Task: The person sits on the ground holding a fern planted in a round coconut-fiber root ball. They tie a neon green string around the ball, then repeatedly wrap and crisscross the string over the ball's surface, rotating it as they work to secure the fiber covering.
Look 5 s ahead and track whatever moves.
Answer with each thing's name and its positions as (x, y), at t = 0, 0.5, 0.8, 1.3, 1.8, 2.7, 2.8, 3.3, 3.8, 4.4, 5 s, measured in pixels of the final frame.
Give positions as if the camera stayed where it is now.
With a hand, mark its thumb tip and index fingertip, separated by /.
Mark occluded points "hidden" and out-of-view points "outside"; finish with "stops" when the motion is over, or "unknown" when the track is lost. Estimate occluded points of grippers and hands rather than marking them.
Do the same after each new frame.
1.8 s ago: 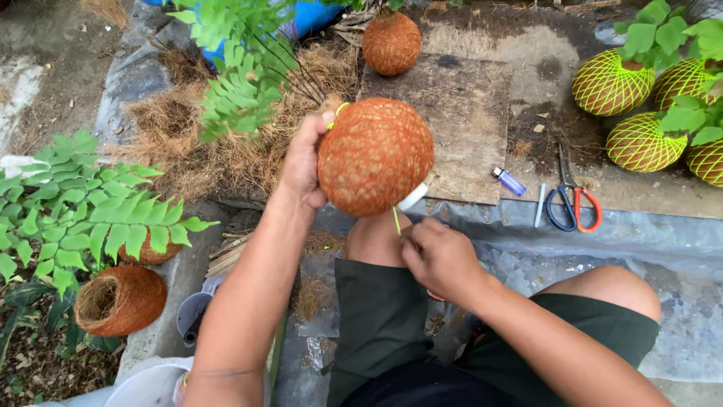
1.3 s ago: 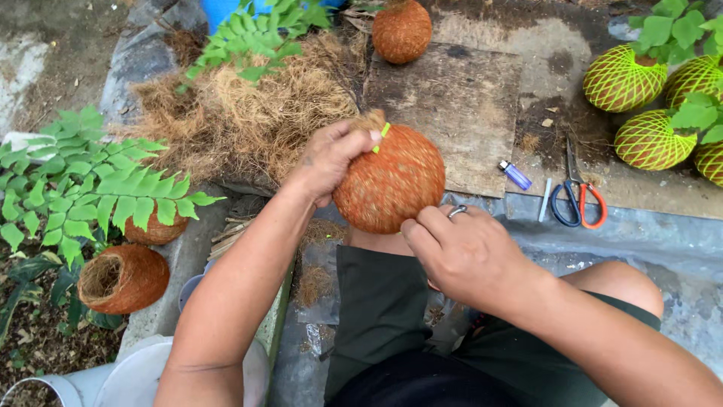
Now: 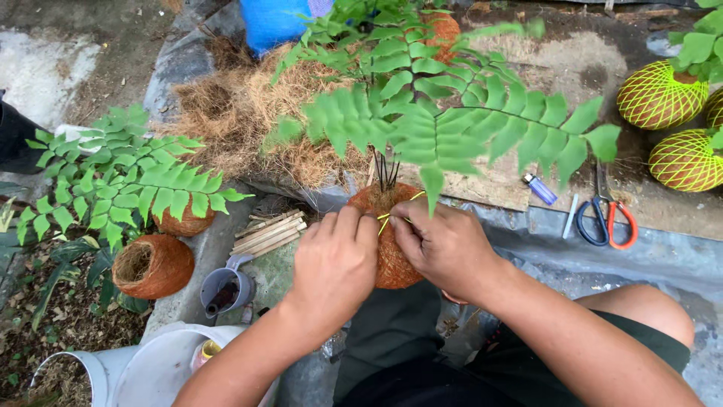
fern in coconut-fiber root ball: (390, 237) (399, 238) (399, 235) (391, 234) (391, 237) (391, 243) (390, 244) (393, 246) (393, 251) (398, 252) (397, 239)
neon green string: (386, 218) (396, 213) (400, 218) (394, 230) (391, 229) (389, 233) (388, 233) (387, 231) (396, 228) (399, 226) (405, 200)
left hand: (368, 239)/(364, 233) (387, 212)/(384, 208) (391, 218)/(390, 217) (386, 240)/(384, 221) (377, 236)/(376, 228) (375, 237)/(377, 227) (375, 237)/(377, 227) (375, 233)/(380, 221) (386, 236)/(381, 229) (392, 235)/(384, 228) (388, 209)/(381, 210)
right hand: (396, 225)/(399, 214) (402, 219)/(404, 208) (414, 224)/(406, 212) (411, 220)/(406, 217) (403, 234)/(399, 219) (412, 239)/(403, 227) (408, 240)/(399, 230) (398, 236)/(399, 220) (410, 243)/(402, 224) (437, 225)/(429, 209) (422, 192)/(422, 186)

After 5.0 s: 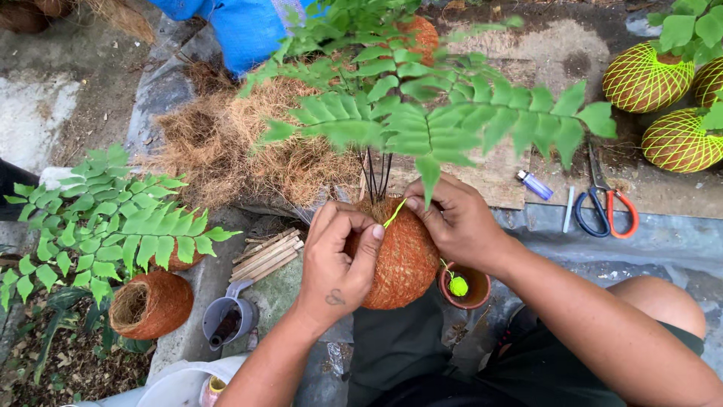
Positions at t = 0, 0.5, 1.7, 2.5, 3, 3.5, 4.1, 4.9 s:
neon green string: (394, 215) (396, 219) (388, 236) (386, 235) (397, 240) (403, 235) (408, 232) (400, 226)
left hand: (377, 228)/(370, 229) (380, 229)/(373, 231) (370, 243)/(362, 243) (374, 247)/(365, 251) (377, 252)/(370, 259) (382, 253)/(376, 254) (390, 246)/(385, 250) (388, 247)/(386, 257)
right hand: (411, 204)/(411, 197) (411, 210)/(409, 199) (417, 216)/(410, 202) (421, 224)/(415, 208) (421, 202)/(413, 185) (424, 183)/(418, 175) (419, 223)/(425, 210) (408, 214)/(415, 206)

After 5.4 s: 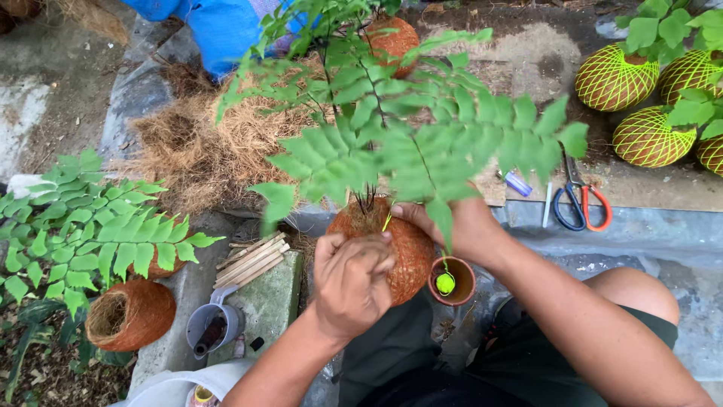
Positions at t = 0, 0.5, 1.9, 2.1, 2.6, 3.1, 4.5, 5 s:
left hand: (377, 254)/(381, 256) (391, 254)/(388, 252) (386, 245)/(388, 231) (389, 245)/(391, 231) (388, 250)/(387, 232) (385, 257)/(392, 238) (380, 261)/(373, 258) (378, 251)/(375, 251)
right hand: (405, 214)/(405, 202) (401, 259)/(403, 235) (407, 235)/(408, 226) (407, 237)/(408, 230) (406, 232)/(406, 239) (402, 237)/(399, 238) (406, 209)/(393, 195) (401, 212)/(389, 194)

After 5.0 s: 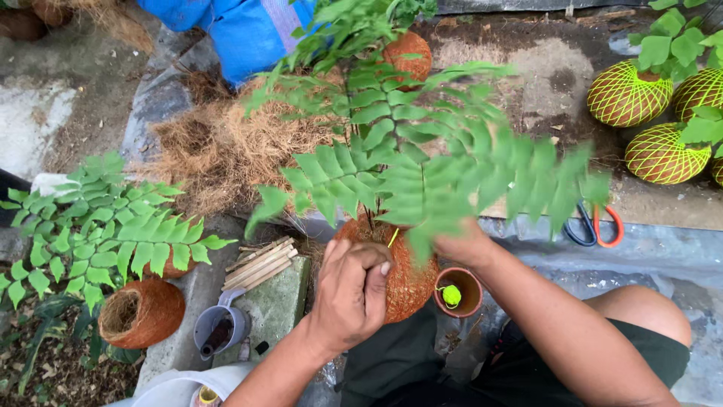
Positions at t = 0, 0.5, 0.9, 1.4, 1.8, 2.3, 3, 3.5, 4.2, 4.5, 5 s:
neon green string: (393, 237) (396, 240) (414, 227) (395, 237) (408, 239) (411, 253) (388, 256) (394, 258) (450, 301) (388, 262) (393, 261)
left hand: (384, 261)/(382, 261) (386, 270)/(387, 269) (389, 244)/(385, 240) (388, 250)/(382, 246) (380, 255)/(381, 236) (389, 265)/(401, 241) (384, 263)/(383, 248) (383, 255)/(376, 242) (389, 267)/(385, 257) (384, 270)/(381, 264) (380, 282)/(379, 280)
right hand: (409, 223)/(398, 205) (414, 224)/(403, 201) (427, 240)/(433, 221) (403, 255)/(401, 230) (406, 251)/(396, 244) (416, 266)/(398, 262) (407, 253)/(401, 240) (411, 258)/(403, 246) (428, 264)/(415, 251) (442, 256)/(430, 233) (412, 221)/(406, 196)

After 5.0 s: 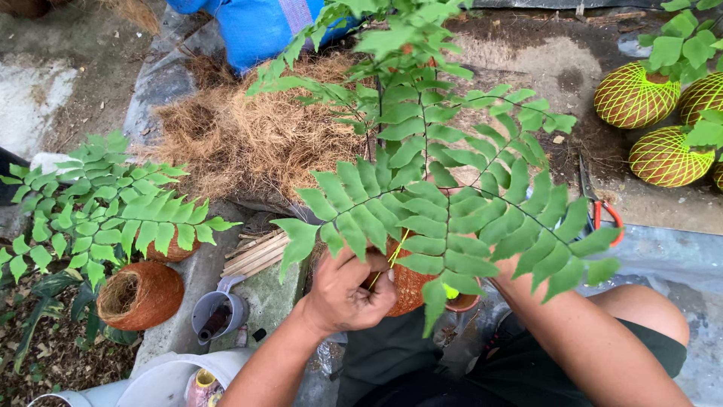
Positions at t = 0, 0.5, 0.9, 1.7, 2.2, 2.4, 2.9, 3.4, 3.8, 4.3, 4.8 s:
fern in coconut-fiber root ball: (392, 266) (391, 265) (388, 232) (504, 83) (499, 121) (481, 134) (412, 208) (375, 252) (372, 256) (375, 258) (381, 259)
neon green string: (395, 251) (390, 250) (408, 190) (531, 117) (520, 126) (501, 135) (411, 189) (405, 229) (401, 243) (404, 240) (400, 249)
left hand: (382, 271)/(382, 268) (377, 264)/(378, 260) (388, 198)/(379, 185) (444, 214)/(380, 84) (442, 201)/(398, 115) (423, 210)/(374, 130) (372, 247)/(343, 182) (366, 267)/(354, 213) (374, 270)/(372, 214) (355, 278)/(356, 227) (360, 273)/(364, 227)
right hand: (415, 213)/(410, 188) (409, 203)/(405, 180) (417, 201)/(406, 165) (575, 59)/(475, 45) (565, 94)/(483, 76) (556, 96)/(479, 79) (476, 183)/(452, 151) (392, 263)/(405, 216) (437, 247)/(441, 238) (448, 222)/(466, 231) (437, 234)/(447, 242)

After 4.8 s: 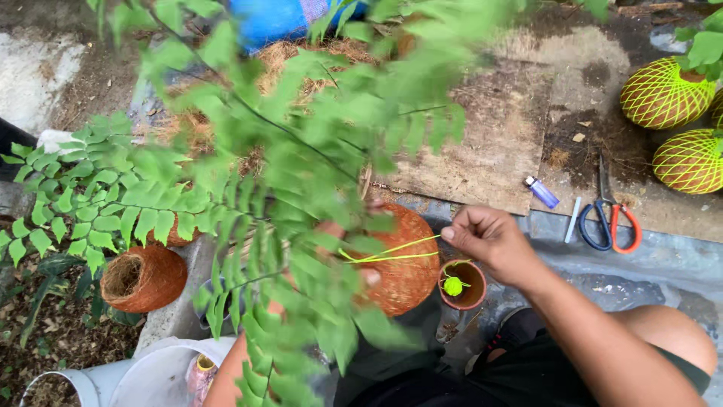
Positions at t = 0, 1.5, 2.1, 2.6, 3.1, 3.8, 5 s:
fern in coconut-fiber root ball: (387, 258) (392, 234) (377, 223) (395, 222) (379, 229) (377, 235) (377, 247)
neon green string: (407, 245) (412, 270) (372, 242) (372, 245) (402, 279) (399, 265) (386, 241)
left hand: (365, 271)/(371, 223) (400, 279)/(367, 194) (377, 261)/(341, 180) (379, 248)/(359, 180) (373, 224)/(371, 189) (357, 230)/(354, 195) (362, 280)/(326, 206)
right hand: (446, 232)/(456, 241) (452, 309)/(467, 326) (406, 256)/(408, 265) (404, 256)/(412, 270) (436, 294)/(452, 308) (436, 255)/(446, 262) (400, 259)/(415, 240)

